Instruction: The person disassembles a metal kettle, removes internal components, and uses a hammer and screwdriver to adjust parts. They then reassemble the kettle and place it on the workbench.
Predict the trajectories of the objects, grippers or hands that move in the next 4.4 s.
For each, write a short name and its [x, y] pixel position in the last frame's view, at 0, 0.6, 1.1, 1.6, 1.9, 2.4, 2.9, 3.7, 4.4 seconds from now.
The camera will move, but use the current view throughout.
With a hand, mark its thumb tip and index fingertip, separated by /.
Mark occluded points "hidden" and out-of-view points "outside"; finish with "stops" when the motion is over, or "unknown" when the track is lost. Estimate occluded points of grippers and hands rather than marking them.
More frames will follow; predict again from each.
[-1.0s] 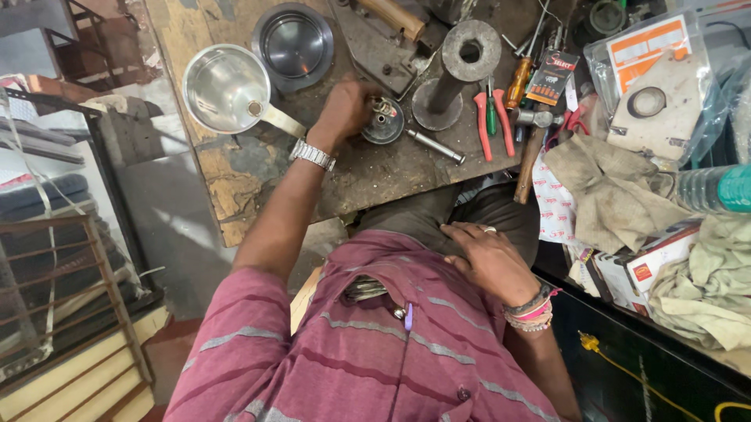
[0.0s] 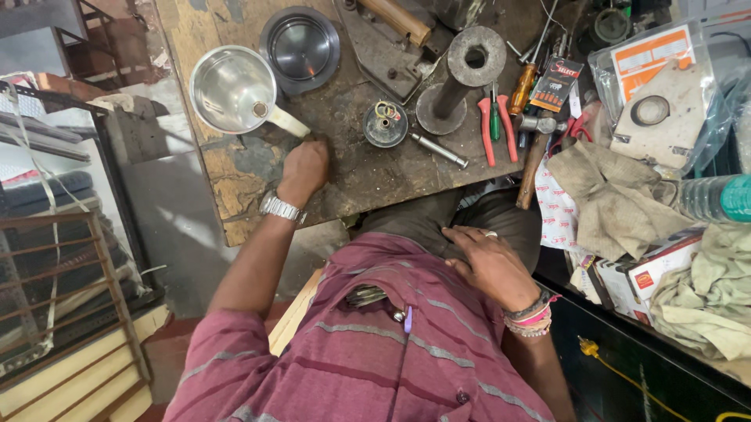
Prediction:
steel jar with white handle: [233, 90] [233, 90] [233, 90] [233, 90] [233, 90] [233, 90] [233, 90] [233, 90] [316, 103]
dark round lid: [299, 48] [299, 48] [299, 48] [311, 28] [306, 31] [286, 27] stops
round metal jar base with washers: [385, 123] [385, 123] [385, 123] [385, 123] [385, 123] [385, 123] [390, 124] [336, 63] [336, 63]
steel shaft: [439, 150] [439, 150] [439, 150] [439, 150] [439, 150] [439, 150] [439, 150] [439, 150] [459, 137]
left hand: [320, 152]/[320, 148] [349, 174]/[331, 169] [355, 116]/[350, 110] [320, 57]/[306, 46] [326, 62]/[307, 46] [377, 111]/[341, 66] [396, 150]/[377, 81] [332, 112]/[312, 96] [342, 144]/[336, 148]
right hand: [450, 266]/[447, 228] [450, 266]/[447, 228] [453, 267]/[451, 230] [454, 267]/[451, 231] [451, 265]/[449, 228] [452, 269]/[450, 232] [449, 268]/[446, 231] [449, 260]/[448, 230] [469, 153]/[475, 129]

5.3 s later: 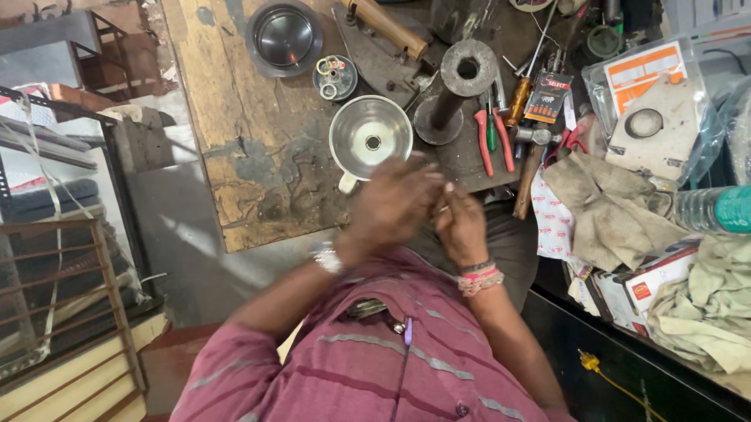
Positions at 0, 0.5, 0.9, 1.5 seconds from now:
left hand: [428, 202]/[426, 193] [424, 247]/[424, 225] [445, 279]/[467, 252] [363, 248]/[353, 241]
right hand: [453, 186]/[439, 174] [562, 246]/[587, 213] [500, 306]/[506, 280] [525, 310]/[530, 289]

